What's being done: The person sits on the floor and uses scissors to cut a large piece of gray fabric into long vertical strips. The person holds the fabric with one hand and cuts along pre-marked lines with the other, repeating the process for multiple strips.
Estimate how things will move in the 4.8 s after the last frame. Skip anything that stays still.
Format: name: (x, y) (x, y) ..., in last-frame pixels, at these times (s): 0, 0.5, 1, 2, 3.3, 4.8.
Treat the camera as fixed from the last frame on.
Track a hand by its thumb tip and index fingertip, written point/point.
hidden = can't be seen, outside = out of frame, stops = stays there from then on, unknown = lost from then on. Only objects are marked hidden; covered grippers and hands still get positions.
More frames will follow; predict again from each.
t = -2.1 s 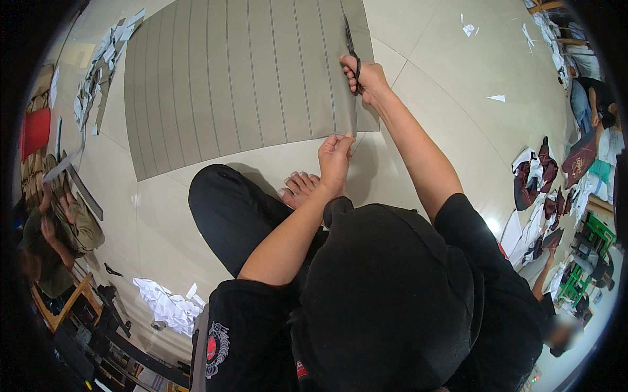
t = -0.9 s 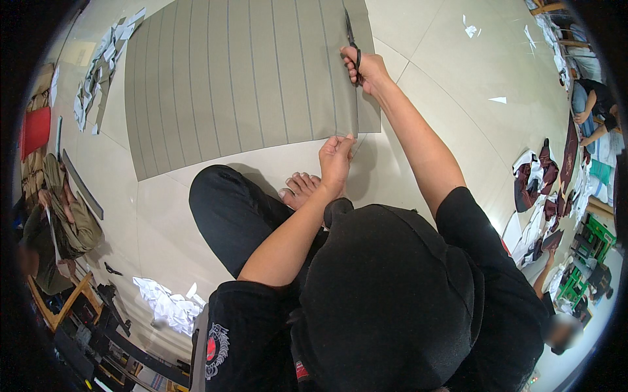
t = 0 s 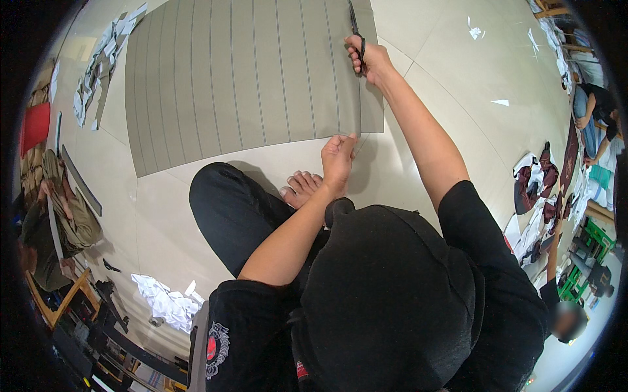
black scissors: (357, 34) (357, 34) (357, 32) (356, 28) (354, 16) (353, 9)
large gray lined fabric sheet: (243, 76) (244, 76) (243, 76) (244, 77) (246, 66) (247, 63)
right hand: (345, 40)/(352, 50) (345, 40)/(352, 50) (344, 40)/(353, 49) (342, 33)/(349, 42) (341, 19)/(349, 29) (339, 12)/(346, 20)

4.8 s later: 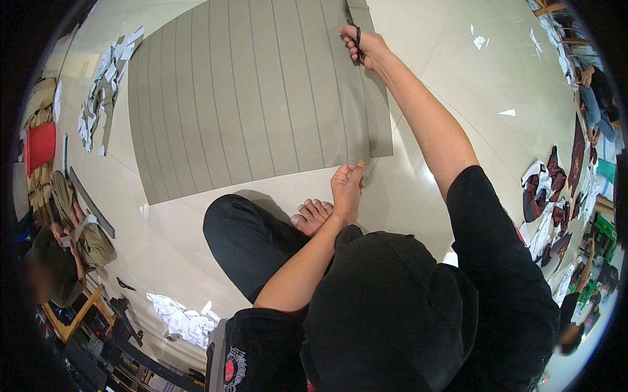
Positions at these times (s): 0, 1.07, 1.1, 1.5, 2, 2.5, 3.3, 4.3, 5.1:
black scissors: (353, 26) (352, 21) (352, 21) (357, 20) (351, 12) (350, 4) (350, 6) (351, 1) (350, 1)
right hand: (339, 30)/(347, 39) (338, 22)/(345, 30) (338, 21)/(346, 29) (343, 11)/(348, 21) (338, 13)/(346, 21) (336, 5)/(347, 15) (336, 7)/(344, 15) outside/(347, 8) outside/(344, 4)

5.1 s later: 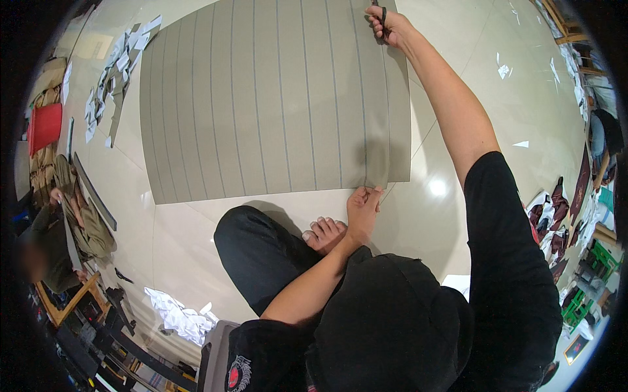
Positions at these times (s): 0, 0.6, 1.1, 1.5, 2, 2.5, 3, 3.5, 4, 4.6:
black scissors: (381, 14) (385, 13) (387, 14) (384, 14) (388, 7) (404, 56) (447, 182) (457, 166) (468, 174) (468, 182)
large gray lined fabric sheet: (267, 92) (269, 91) (269, 91) (267, 93) (266, 93) (249, 85) stops
gray fabric strip: hidden hidden hidden hidden hidden (389, 75) (390, 67) (422, 161) (323, 169) hidden
left hand: (379, 188)/(380, 196) (380, 188)/(381, 196) (379, 188)/(380, 196) (379, 188)/(380, 196) (379, 187)/(381, 194) (386, 196)/(383, 197) (398, 155)/(402, 135) (416, 203)/(419, 192) (315, 153)/(322, 145) (308, 133)/(294, 93)
right hand: (366, 8)/(374, 16) (368, 5)/(374, 13) (368, 4)/(375, 12) (367, 5)/(375, 12) outside (396, 57)/(399, 76) (437, 190)/(435, 202) (433, 190)/(433, 194) (316, 225)/(317, 216) (328, 223)/(327, 213)

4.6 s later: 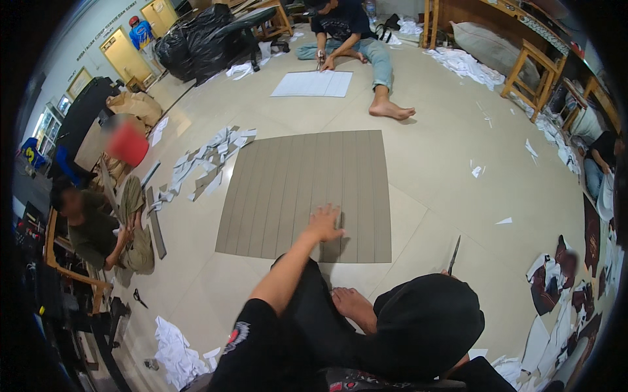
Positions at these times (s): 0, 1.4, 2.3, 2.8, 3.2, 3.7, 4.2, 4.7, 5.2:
black scissors: (453, 258) (446, 267) (397, 304) (382, 298) (382, 295) stops
large gray lined fabric sheet: (306, 193) (310, 203) (317, 205) (321, 207) (321, 211) stops
left hand: (337, 233)/(331, 206) (389, 283)/(391, 256) (341, 260)/(343, 265) (372, 265)/(372, 270) (374, 268)/(374, 274) stops
right hand: (343, 298)/(343, 292) (440, 269)/(438, 281) (395, 309)/(390, 323) (379, 305)/(376, 319) (378, 303)/(376, 316) stops

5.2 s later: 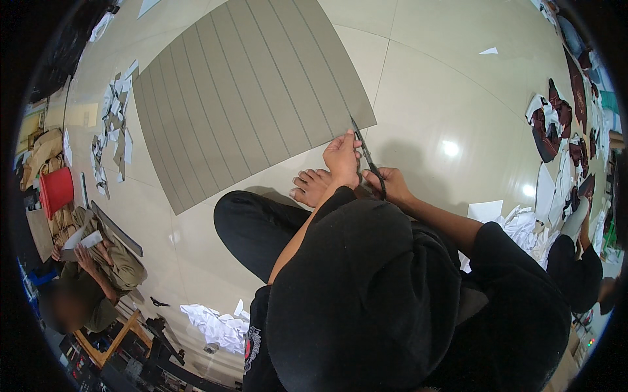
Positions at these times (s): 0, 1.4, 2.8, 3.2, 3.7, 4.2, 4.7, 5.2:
black scissors: (369, 160) (363, 144) (358, 126) (356, 126) (357, 125) (358, 126) (355, 113) (352, 112)
right hand: (365, 173)/(372, 187) (359, 154)/(366, 169) (355, 136)/(363, 153) (354, 135)/(361, 152) (354, 136)/(362, 153) (355, 137)/(362, 153) (351, 122)/(360, 138) (348, 120)/(358, 137)

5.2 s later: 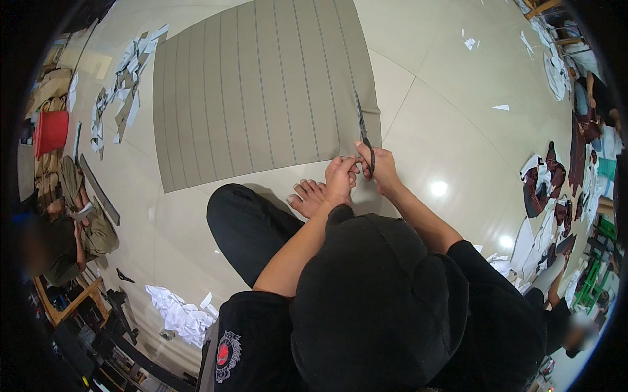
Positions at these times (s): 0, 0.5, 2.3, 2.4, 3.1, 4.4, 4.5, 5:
black scissors: (364, 135) (364, 136) (362, 123) (362, 123) (361, 108) (357, 93) (356, 93) (355, 85)
right hand: (359, 142)/(364, 160) (358, 143)/(362, 160) (354, 128)/(362, 144) (354, 128)/(362, 144) (353, 113)/(362, 131) (348, 98)/(358, 114) (347, 98)/(359, 113) (346, 91)/(356, 107)

